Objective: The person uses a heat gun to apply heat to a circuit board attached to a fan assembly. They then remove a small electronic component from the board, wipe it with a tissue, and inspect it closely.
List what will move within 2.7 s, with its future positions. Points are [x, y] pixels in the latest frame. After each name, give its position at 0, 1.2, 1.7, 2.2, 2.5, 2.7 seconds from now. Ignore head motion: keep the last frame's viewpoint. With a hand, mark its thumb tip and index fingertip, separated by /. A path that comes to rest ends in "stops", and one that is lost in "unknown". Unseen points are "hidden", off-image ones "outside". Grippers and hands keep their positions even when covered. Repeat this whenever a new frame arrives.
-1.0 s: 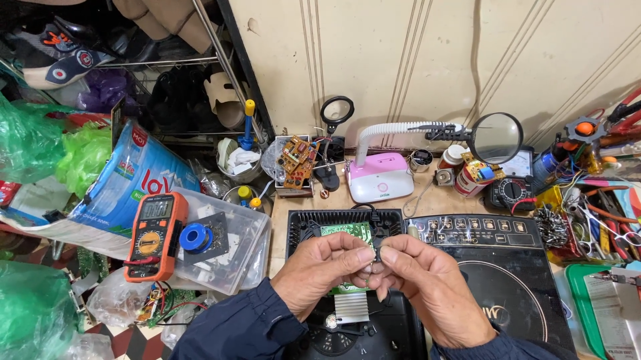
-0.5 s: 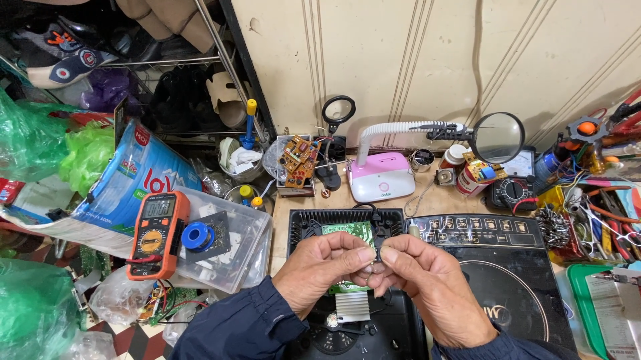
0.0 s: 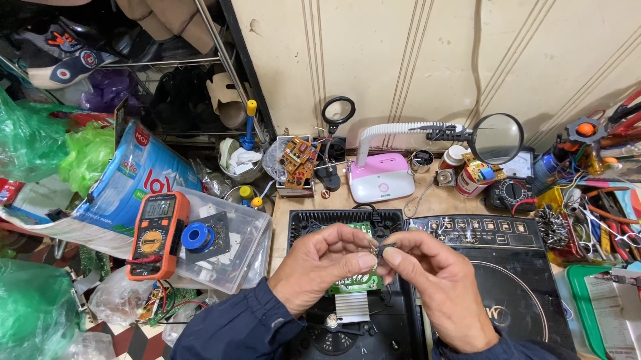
left hand: [369, 260]/[372, 247] [365, 252]/[368, 224] [372, 258]/[374, 248] stops
right hand: [389, 256]/[383, 252] [380, 262]/[377, 254] [375, 265]/[368, 253] [371, 265]/[367, 261] stops

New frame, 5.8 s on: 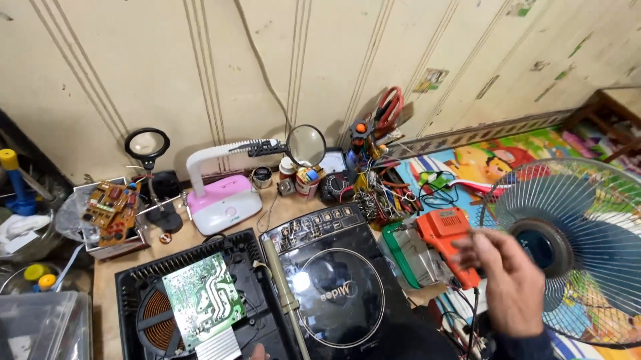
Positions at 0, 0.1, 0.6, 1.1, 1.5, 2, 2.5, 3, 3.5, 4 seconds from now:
green and brown circuit board with heatsink: [204, 303] [204, 303] [204, 303] [204, 303] [204, 303] [198, 296] [202, 293] [256, 276] [270, 278] [268, 279]
right hand: [478, 240]/[464, 232] [440, 211]/[437, 200] [325, 216]/[327, 193] [296, 253]/[296, 234] [242, 278]/[246, 259] [159, 336]/[205, 276] [165, 333]/[210, 275] [261, 280]/[254, 274] [288, 275]/[281, 281] [281, 278]/[290, 278]

